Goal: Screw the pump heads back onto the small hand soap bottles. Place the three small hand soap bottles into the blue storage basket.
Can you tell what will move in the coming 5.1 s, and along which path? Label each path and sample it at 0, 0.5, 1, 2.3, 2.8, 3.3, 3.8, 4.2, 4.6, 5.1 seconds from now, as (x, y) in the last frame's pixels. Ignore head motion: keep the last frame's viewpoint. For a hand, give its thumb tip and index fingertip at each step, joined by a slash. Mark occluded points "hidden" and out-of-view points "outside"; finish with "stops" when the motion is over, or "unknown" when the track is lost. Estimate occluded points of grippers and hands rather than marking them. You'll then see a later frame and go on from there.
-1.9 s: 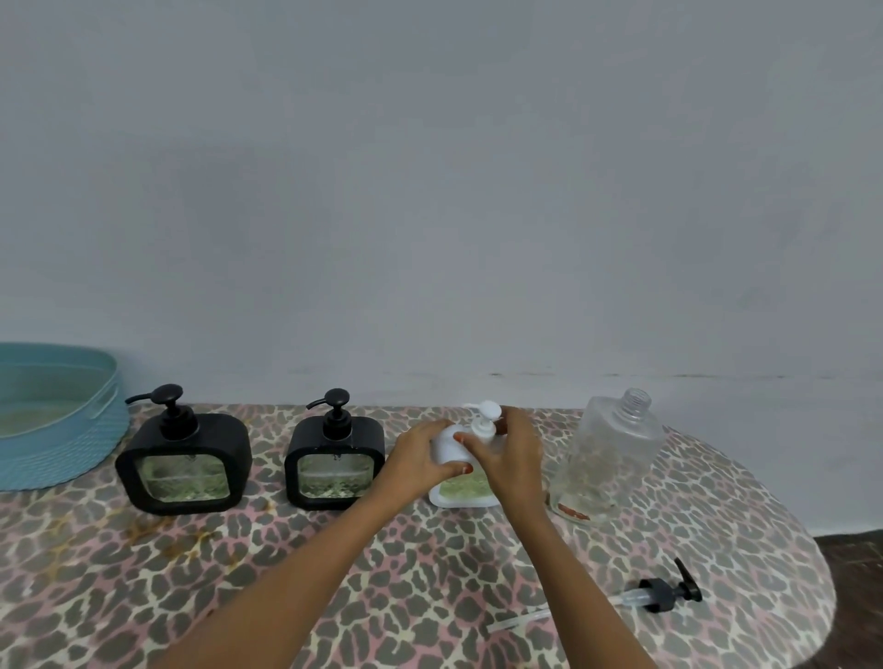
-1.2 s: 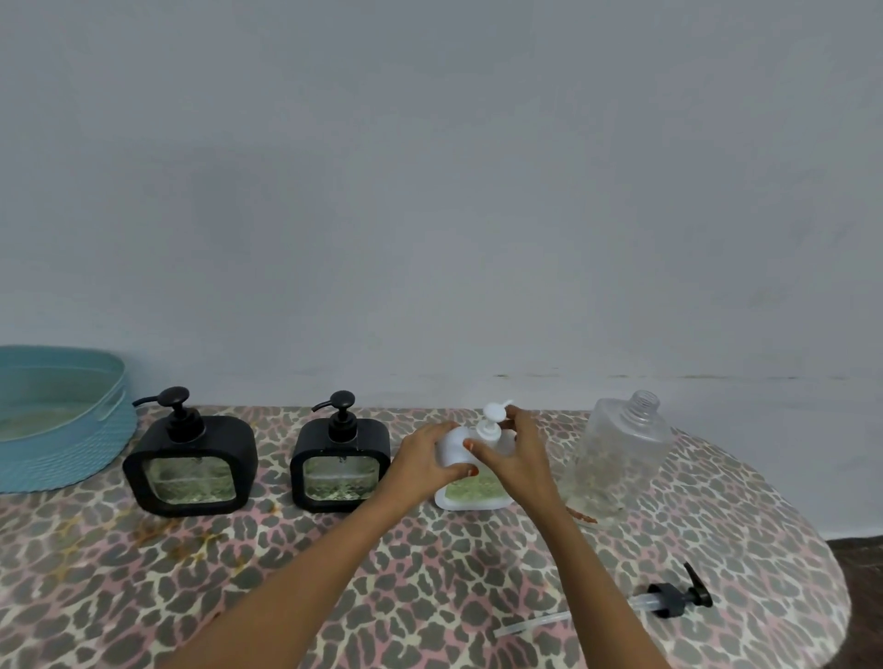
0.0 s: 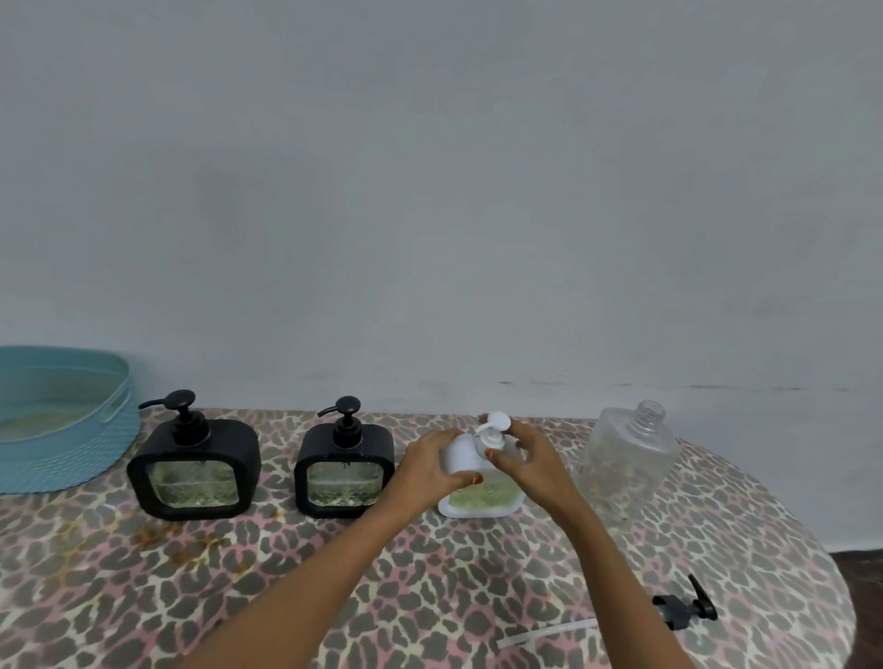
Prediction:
small black soap bottle: (195, 468) (195, 468) (195, 468) (195, 468) (199, 470) (176, 454) (10, 354) outside outside outside
left hand: (481, 470)/(463, 426) (481, 471)/(465, 427) (481, 470)/(460, 423) (237, 477)/(241, 447) (177, 467)/(155, 413) (143, 458)/(141, 403) outside outside outside outside
right hand: (486, 448)/(482, 416) (478, 445)/(488, 421) (483, 448)/(488, 429) (290, 455)/(296, 449) (204, 470)/(235, 409) (181, 462)/(199, 403) (28, 359)/(32, 294) (22, 353)/outside (26, 371)/outside (17, 394)/outside

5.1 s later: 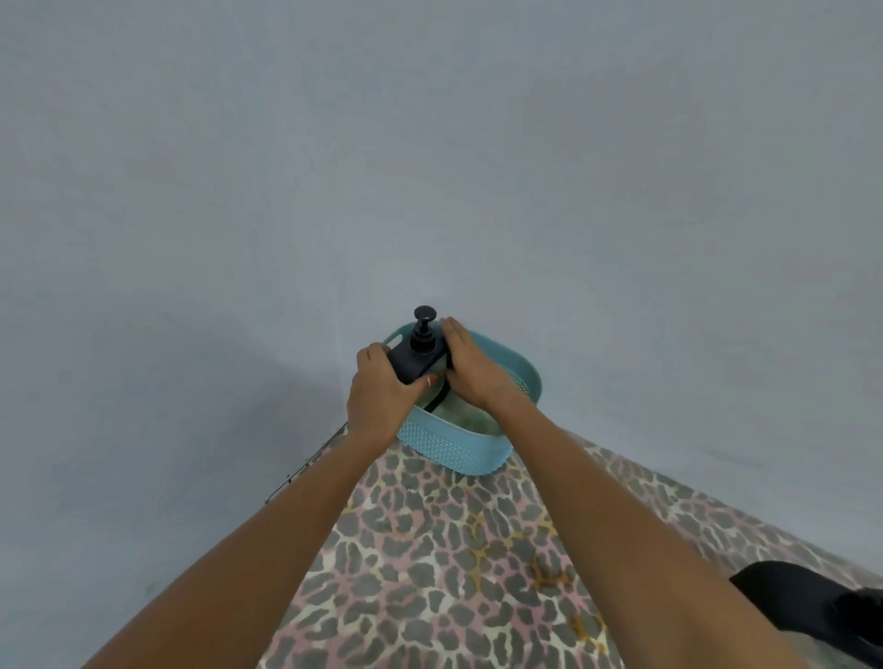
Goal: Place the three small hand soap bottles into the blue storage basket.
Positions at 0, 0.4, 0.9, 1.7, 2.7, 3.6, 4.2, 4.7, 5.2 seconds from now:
small black soap bottle: (807, 614) (807, 614) (807, 614) (814, 644) (550, 380) (469, 383) (460, 382) (455, 373) (455, 373)
left hand: (431, 374)/(392, 350) (451, 399)/(436, 372) (663, 543)/(634, 487) (833, 663)/(807, 562) (548, 383)/(531, 330) (473, 389)/(432, 357) (458, 395)/(431, 364) (543, 446)/(525, 422) (765, 619)/(730, 553)
right hand: (449, 369)/(442, 321) (519, 393)/(513, 373) (759, 575)/(738, 547) outside (586, 388)/(580, 321) (488, 368)/(462, 341) (488, 379)/(477, 345) (587, 440)/(584, 418) (848, 622)/(840, 588)

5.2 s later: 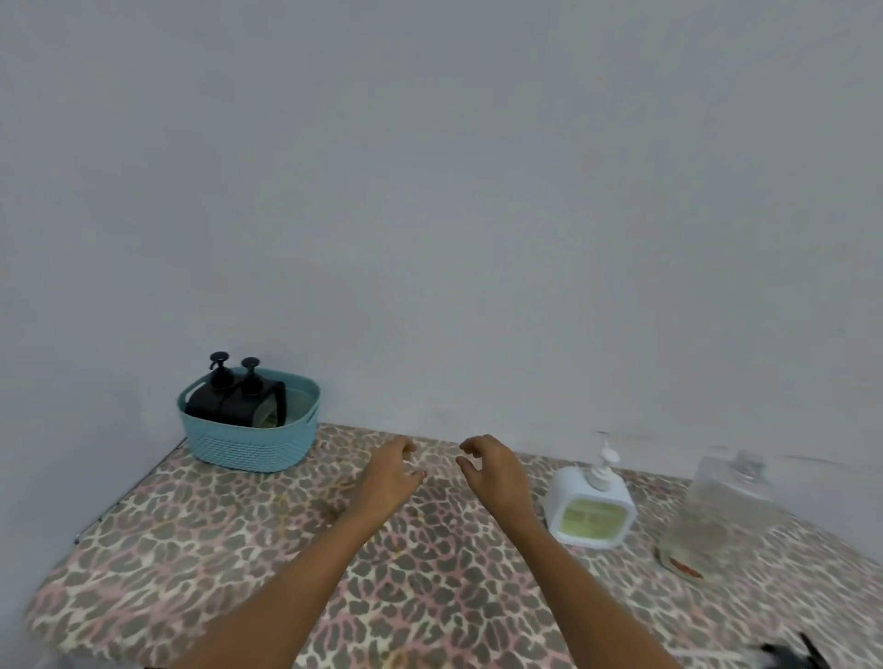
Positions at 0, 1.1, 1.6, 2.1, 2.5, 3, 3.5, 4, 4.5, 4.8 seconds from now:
small white soap bottle: (590, 508) (593, 510) (578, 509) (501, 475) (407, 449) (314, 398) (285, 376) (287, 389) (286, 406) (284, 409)
white pump head: (604, 466) (602, 468) (588, 466) (510, 428) (412, 400) (315, 348) (287, 332) (290, 352) (286, 376) (283, 382)
left hand: (427, 465)/(415, 443) (585, 508)/(569, 470) (569, 505)/(561, 469) (492, 475)/(477, 441) (395, 448)/(380, 413) (304, 398)/(287, 371) (282, 372)/(258, 358) (291, 390)/(258, 380) (289, 413)/(256, 401) (286, 410)/(256, 398)
right hand: (459, 451)/(462, 441) (599, 522)/(618, 479) (589, 520)/(599, 480) (511, 487)/(520, 448) (416, 458)/(427, 415) (328, 402)/(338, 357) (306, 374)/(302, 333) (310, 378)/(292, 352) (306, 392)/(292, 381) (301, 399)/(287, 378)

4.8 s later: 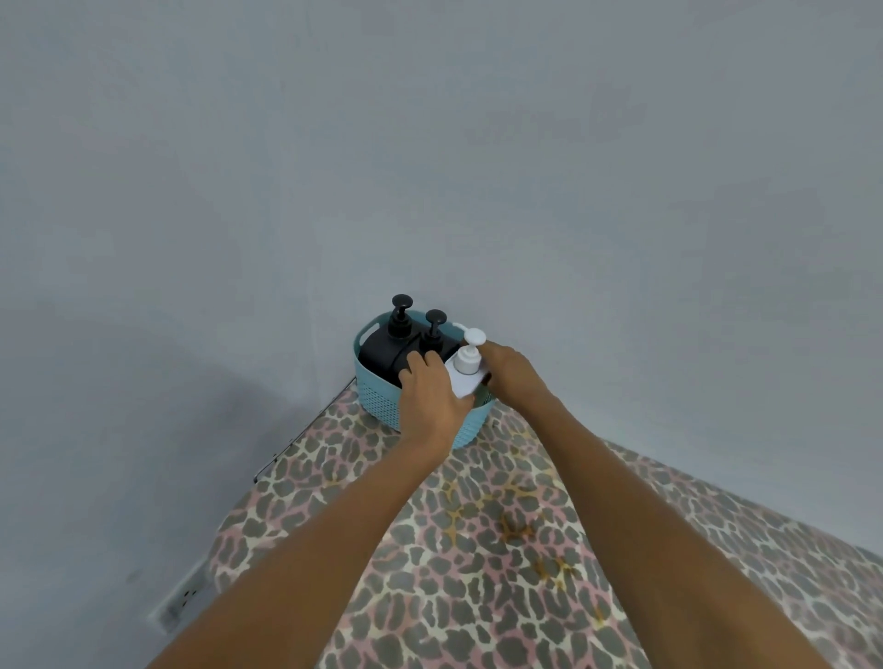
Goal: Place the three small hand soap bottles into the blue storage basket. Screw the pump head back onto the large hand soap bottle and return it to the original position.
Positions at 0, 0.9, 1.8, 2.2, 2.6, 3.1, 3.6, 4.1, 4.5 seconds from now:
left hand: (470, 386)/(436, 362) (486, 405)/(462, 375) (835, 614)/(792, 554) outside outside outside outside outside/(794, 606) outside/(766, 602)
right hand: (484, 371)/(467, 338) (524, 397)/(519, 383) outside outside outside outside outside outside outside

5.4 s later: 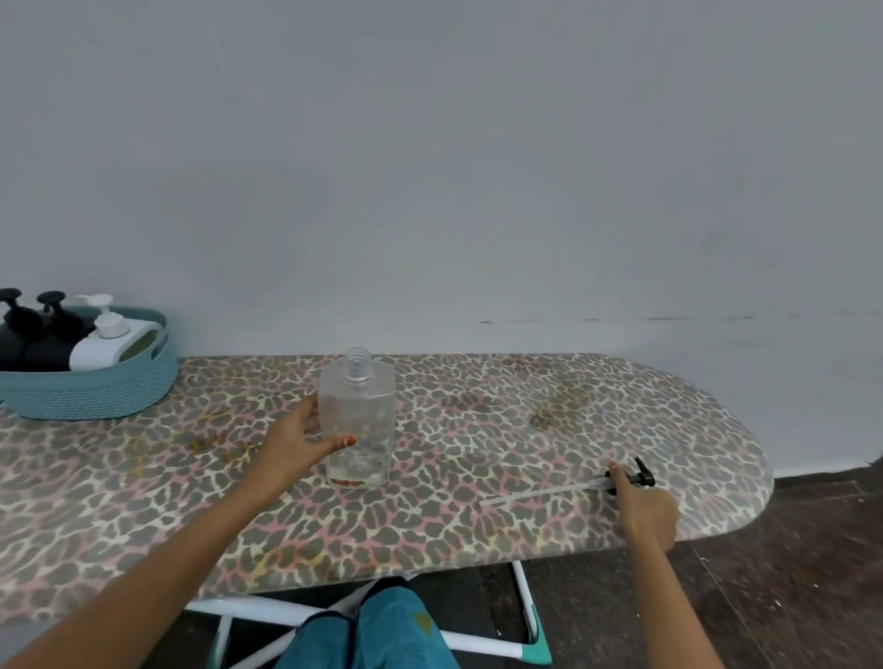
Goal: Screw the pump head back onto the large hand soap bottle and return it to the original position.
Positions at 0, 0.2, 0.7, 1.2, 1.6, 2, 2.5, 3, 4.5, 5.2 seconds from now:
black pump head with long tube: (620, 481) (619, 474) (578, 329) (538, 192) (432, 249) (378, 332) (376, 353) stops
right hand: (615, 460)/(619, 502) (616, 458)/(619, 494) (557, 322)/(573, 323) (499, 175)/(521, 177) (390, 250)/(411, 229) (342, 340)/(354, 309) (338, 362)/(348, 336) (334, 363)/(365, 342) (357, 369)/(356, 330) (339, 364)/(359, 335)

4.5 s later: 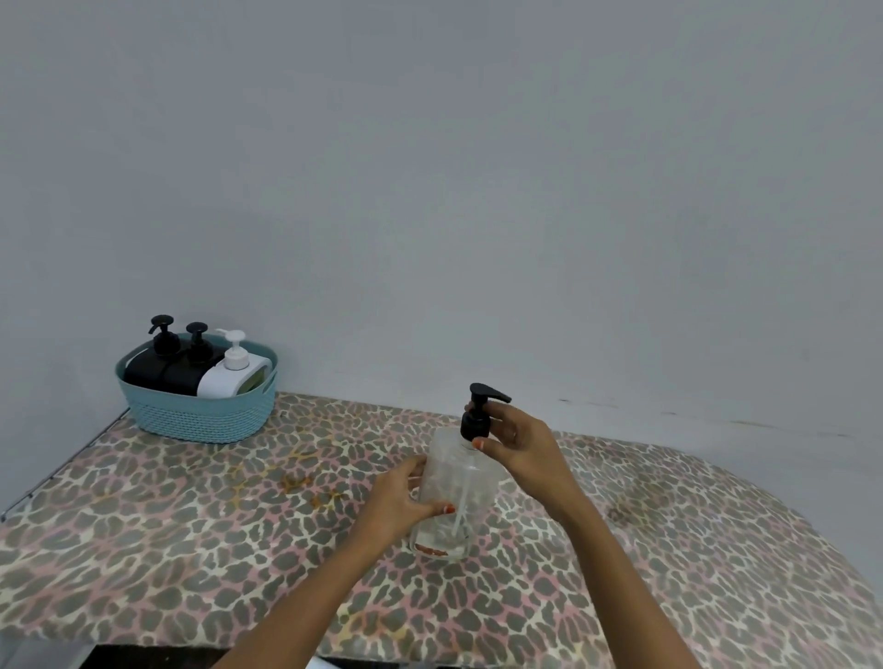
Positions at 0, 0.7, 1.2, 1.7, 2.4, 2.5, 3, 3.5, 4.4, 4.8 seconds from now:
left hand: (457, 505)/(434, 454) (457, 504)/(434, 454) (457, 503)/(434, 454) (457, 503)/(434, 454) (456, 504)/(433, 454) (457, 504)/(433, 453) (458, 504)/(433, 453) (456, 503)/(433, 454) (460, 502)/(436, 455) (467, 526)/(434, 470)
right hand: (471, 442)/(472, 402) (456, 434)/(477, 409) (467, 439)/(469, 406) (473, 438)/(470, 398) (466, 440)/(463, 410) (455, 436)/(473, 413) (466, 441)/(467, 411) (473, 441)/(465, 409) (462, 437)/(466, 415) (459, 529)/(492, 479)

